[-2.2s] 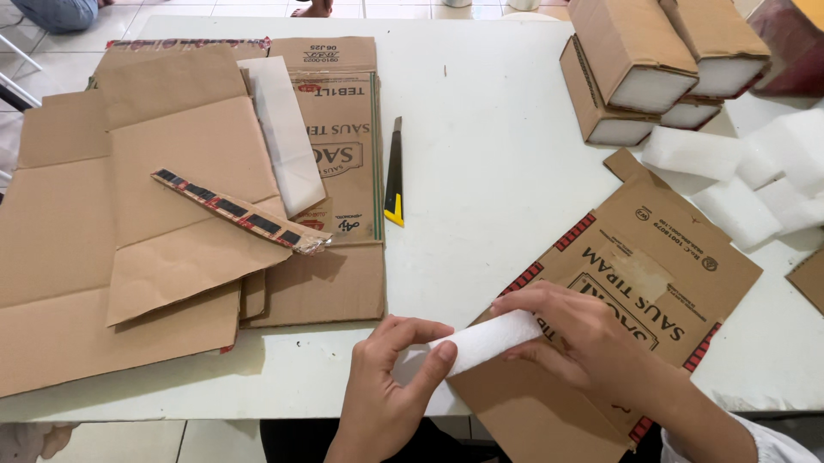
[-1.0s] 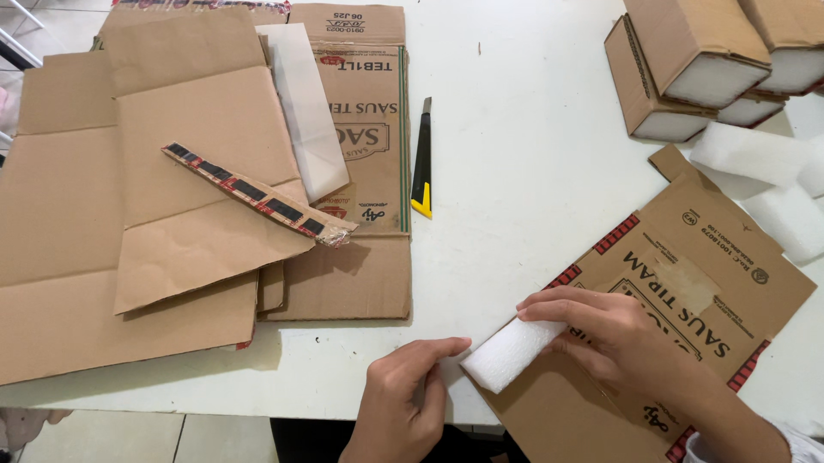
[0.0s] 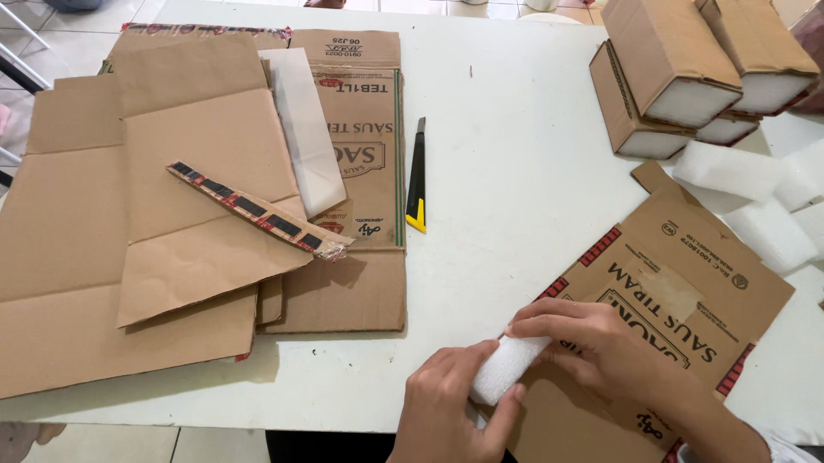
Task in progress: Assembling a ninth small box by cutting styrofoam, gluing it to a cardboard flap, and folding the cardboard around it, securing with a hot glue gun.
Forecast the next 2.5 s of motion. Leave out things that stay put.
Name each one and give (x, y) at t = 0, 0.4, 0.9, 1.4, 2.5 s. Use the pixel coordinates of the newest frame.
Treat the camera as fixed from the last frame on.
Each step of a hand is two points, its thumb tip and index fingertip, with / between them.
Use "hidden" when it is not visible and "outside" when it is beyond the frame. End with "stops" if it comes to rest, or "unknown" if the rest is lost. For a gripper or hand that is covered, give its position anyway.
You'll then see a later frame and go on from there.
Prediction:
left hand: (518, 397)/(500, 350) (500, 394)/(495, 356) (501, 385)/(493, 352) stops
right hand: (541, 354)/(513, 342) (543, 355)/(518, 305) (539, 345)/(517, 325) outside (429, 211)/(430, 208)

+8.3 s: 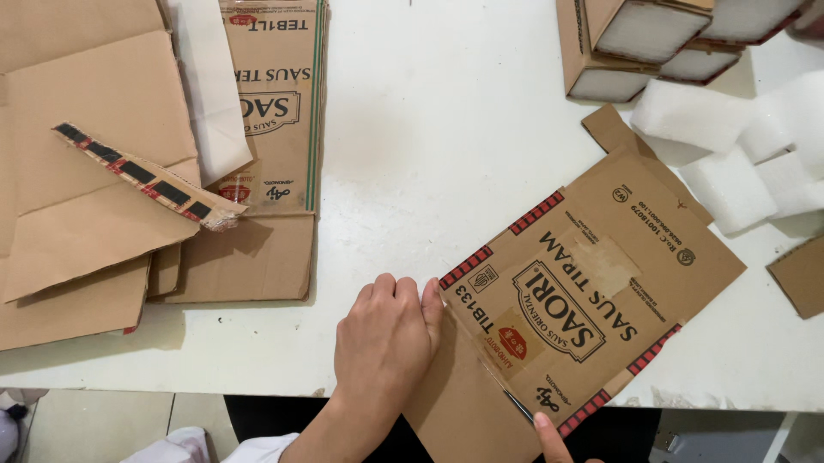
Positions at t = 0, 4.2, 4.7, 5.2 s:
Saori printed cardboard piece with red edges: (563, 309) (534, 317) (540, 324) (541, 330)
black and yellow utility knife: (521, 409) hidden (557, 432) (537, 375)
left hand: (436, 295)/(409, 318) (402, 412)/(410, 368) (408, 407)/(412, 369) (408, 410)/(420, 371)

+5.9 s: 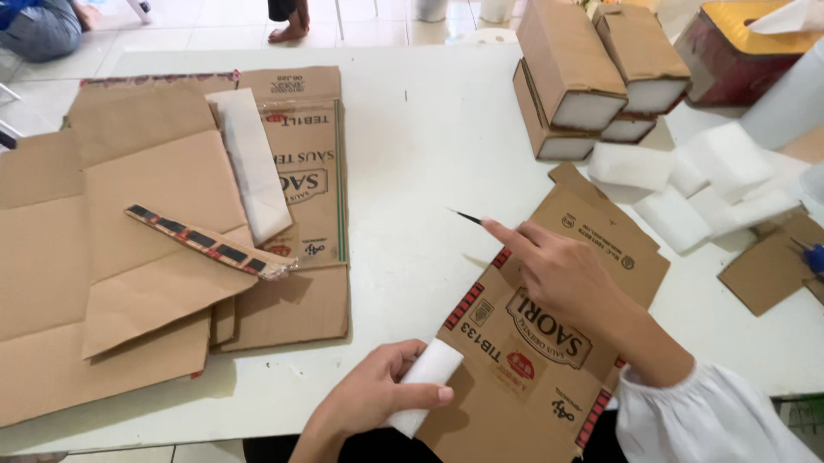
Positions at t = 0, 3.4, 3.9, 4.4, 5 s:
black and yellow utility knife: (474, 220) (464, 189) stops
blue hot glue gun: (814, 257) hidden hidden (798, 303) (548, 398)
left hand: (451, 400)/(449, 381) (456, 387)/(458, 370) (456, 385)/(456, 369) (449, 404)/(455, 365) (442, 423)/(453, 359)

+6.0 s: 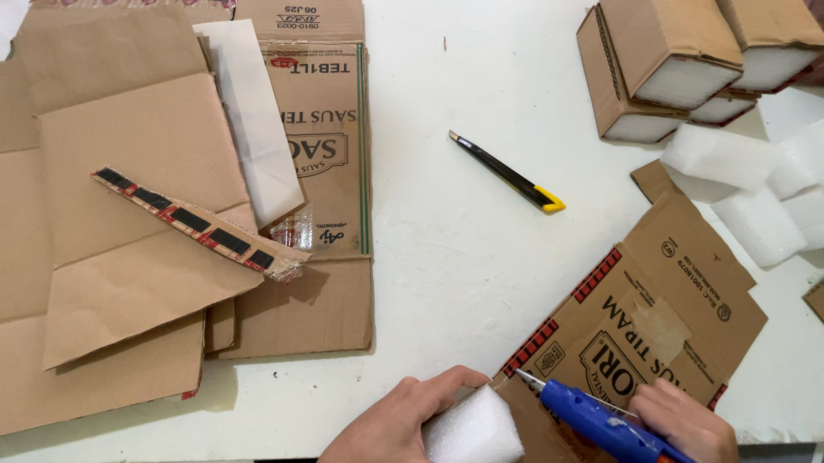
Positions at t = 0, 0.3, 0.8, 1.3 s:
right hand: (618, 422)/(625, 445) (608, 455)/(600, 442) (625, 430)/outside outside/(634, 456)

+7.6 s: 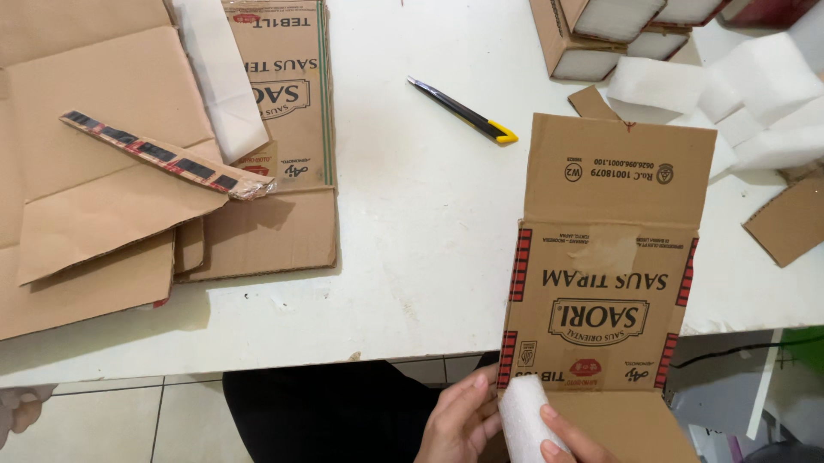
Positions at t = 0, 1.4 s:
left hand: (487, 382)/(521, 369) outside/(494, 347)

